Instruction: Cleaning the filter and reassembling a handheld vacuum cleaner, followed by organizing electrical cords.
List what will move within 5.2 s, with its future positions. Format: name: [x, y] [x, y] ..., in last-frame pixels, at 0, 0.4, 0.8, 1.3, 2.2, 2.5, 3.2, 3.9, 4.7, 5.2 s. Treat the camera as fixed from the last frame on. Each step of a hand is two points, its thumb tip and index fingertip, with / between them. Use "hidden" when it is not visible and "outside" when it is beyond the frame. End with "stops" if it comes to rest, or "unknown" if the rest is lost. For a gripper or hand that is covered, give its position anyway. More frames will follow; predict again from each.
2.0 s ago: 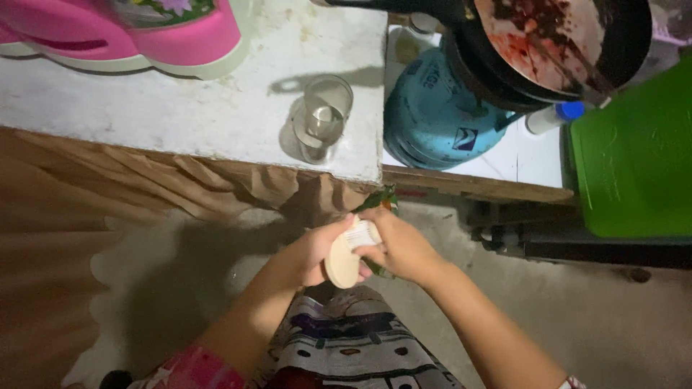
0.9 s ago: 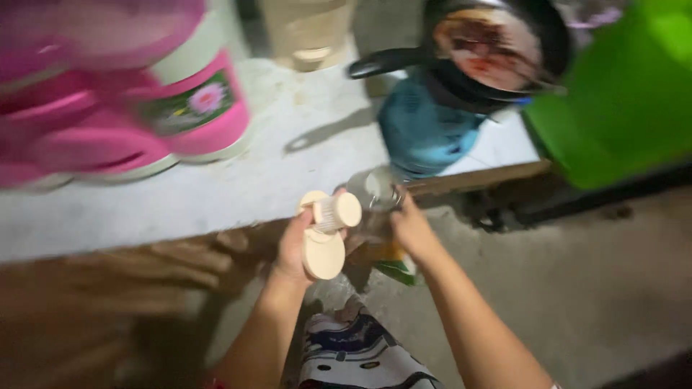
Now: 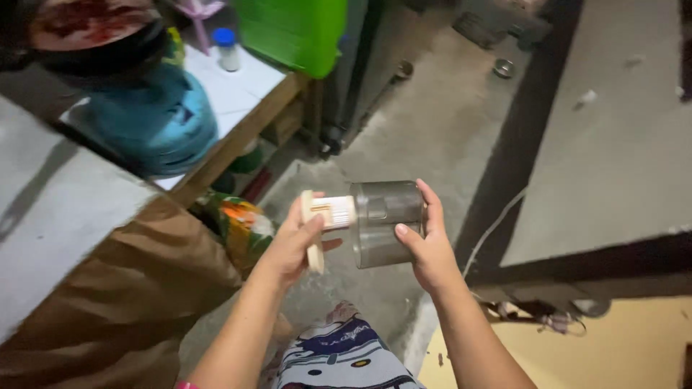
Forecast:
cream vacuum filter with lid: [322, 221] [461, 240] [583, 241] outside outside outside outside outside outside hidden
smoky transparent dust cup: [387, 223] [503, 255] [623, 256] outside outside outside outside outside outside outside
left hand: [322, 215]/[325, 194] [466, 239]/[454, 210] [583, 207]/[580, 202] outside outside outside outside outside outside outside
right hand: [398, 230]/[418, 183] [501, 262]/[531, 220] [604, 269]/[655, 250] outside outside outside outside outside outside outside

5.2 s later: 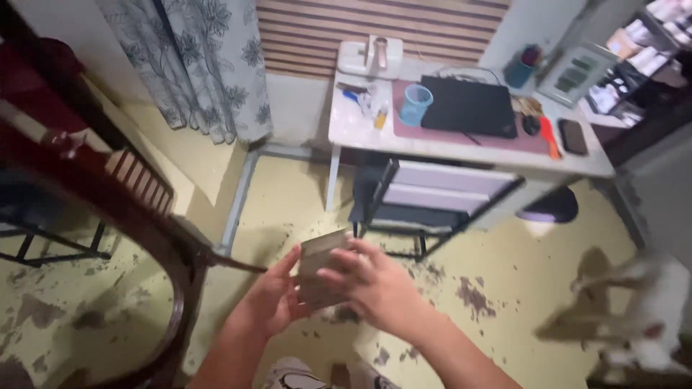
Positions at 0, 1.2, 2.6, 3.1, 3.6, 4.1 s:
smoky transparent dust cup: [324, 268] [341, 47] [362, 62] [362, 56] [362, 43] [366, 47]
cream handheld vacuum body: [371, 57] [371, 57] [382, 48] stops
left hand: [294, 250]/[324, 264] [338, 39]/[326, 39] [356, 59]/[349, 62] [357, 56]/[350, 52] [359, 58]/[350, 38] [356, 63]/[349, 51]
right hand: [351, 303]/[325, 272] [383, 33]/[385, 32] [381, 43]/[389, 36] [382, 42]/[390, 35] [381, 57]/[392, 58] [385, 56]/[397, 56]

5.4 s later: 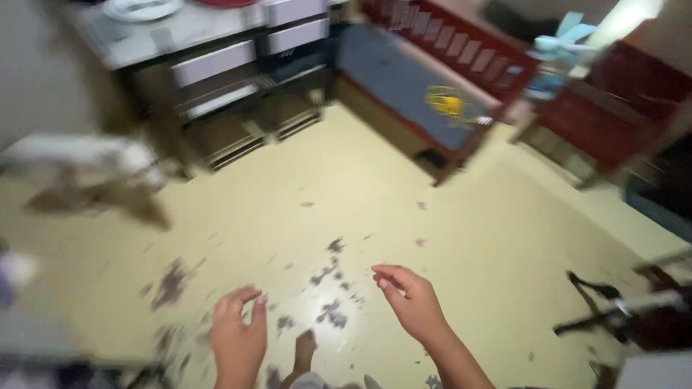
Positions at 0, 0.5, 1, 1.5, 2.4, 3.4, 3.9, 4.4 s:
yellow extension cord: [448, 105] [448, 105] [448, 105] [448, 105] [448, 105] [474, 64] [553, 54] [689, 76]
left hand: [259, 299]/[256, 293] [388, 139]/[390, 134] [467, 106]/[468, 108] [456, 79]/[455, 81] [453, 104]/[450, 107] [464, 99]/[451, 96] [519, 62]/[510, 57] [562, 88]/[549, 97]
right hand: [382, 282]/[374, 270] [487, 202]/[487, 198] [545, 149]/[541, 151] [525, 86]/[520, 87] [456, 125]/[456, 128] [482, 72]/[480, 74] [596, 42]/[588, 37] outside

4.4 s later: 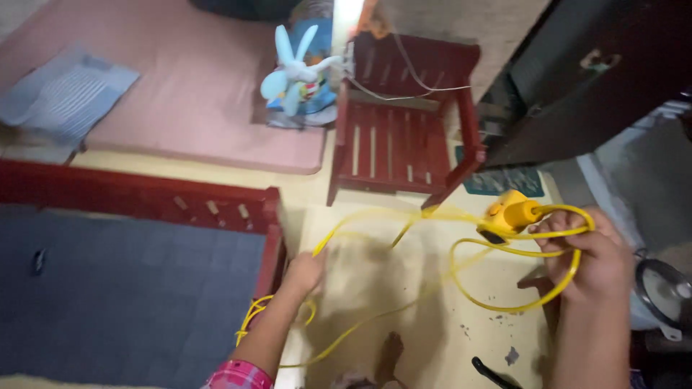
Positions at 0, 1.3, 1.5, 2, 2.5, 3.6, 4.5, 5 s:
yellow extension cord: [503, 227] [420, 90] [393, 90] [344, 47] [306, 37] [278, 85] [287, 67] [267, 78]
left hand: [324, 251]/[317, 266] [256, 122]/[269, 138] [256, 157]/[254, 166] [363, 108]/[345, 114] [279, 13]/[286, 10] [245, 76]/[257, 79] [237, 58]/[243, 72] [246, 113]/[217, 109]
right hand: [573, 237]/[576, 238] [454, 66]/[446, 70] [414, 48]/[407, 51] [355, 25]/[347, 30] [352, 70]/[353, 69] [333, 46]/[325, 44] [364, 82]/[363, 83] [296, 52]/[291, 55]

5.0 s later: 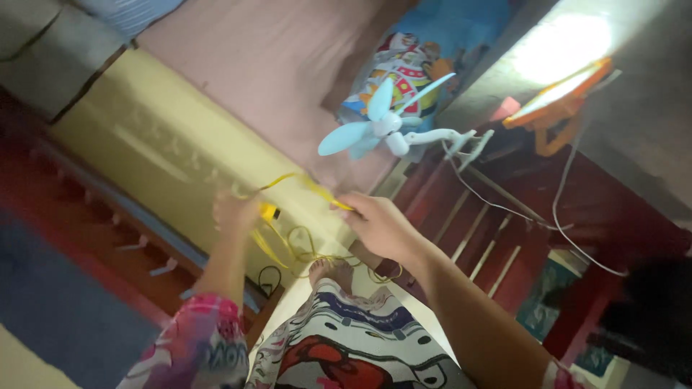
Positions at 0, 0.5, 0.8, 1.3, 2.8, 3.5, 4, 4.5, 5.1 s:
yellow extension cord: [297, 184] [297, 196] [280, 190] [371, 214] [512, 274] [520, 327] [470, 269] [471, 223] [520, 205]
left hand: [259, 192]/[223, 170] [254, 172]/[232, 179] [164, 155]/[150, 145] [338, 213]/[345, 198] [322, 216]/[315, 207] [566, 340]/[551, 316] [295, 168]/[288, 163] [314, 153]/[290, 135] [513, 202]/[502, 200]
right hand: [341, 212]/[333, 204] [356, 235]/[351, 215] [399, 226]/[396, 230] [384, 248]/[391, 234] [584, 358]/[550, 363] [507, 375]/[533, 347] outside/[667, 382] [631, 290]/[626, 282] [524, 219]/[526, 218]

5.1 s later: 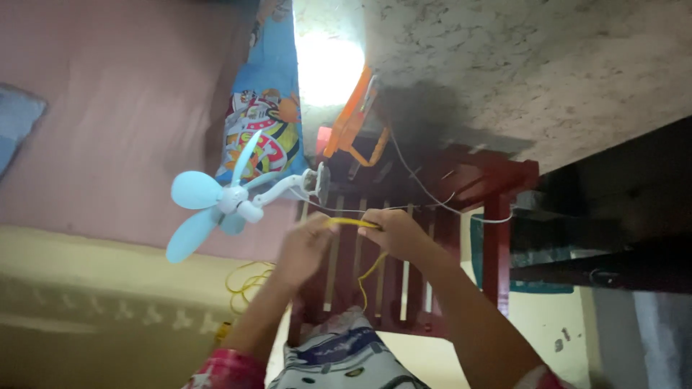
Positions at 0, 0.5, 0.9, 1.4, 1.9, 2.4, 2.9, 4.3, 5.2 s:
yellow extension cord: [348, 223] [356, 216] [332, 206] [335, 206] [332, 207] [329, 189] [326, 188] [313, 201] [357, 267]
orange portable work light: [356, 121] [356, 121] [356, 121] [358, 113] [359, 114] [360, 117] [358, 117] [367, 116] [408, 243]
left hand: [332, 227]/[328, 227] [343, 218]/[346, 210] [319, 213]/[319, 211] [324, 211]/[326, 209] [320, 212]/[323, 210] [318, 193]/[321, 192] [318, 190]/[320, 190] [306, 207]/[306, 206] [337, 271]/[335, 266]
right hand: [361, 232]/[367, 228] [378, 180]/[371, 168] [361, 140]/[366, 131] [361, 121]/[368, 111] [365, 118]/[368, 108] [367, 122]/[369, 110] [367, 122]/[367, 110] [357, 117]/[366, 114] [414, 254]/[407, 232]

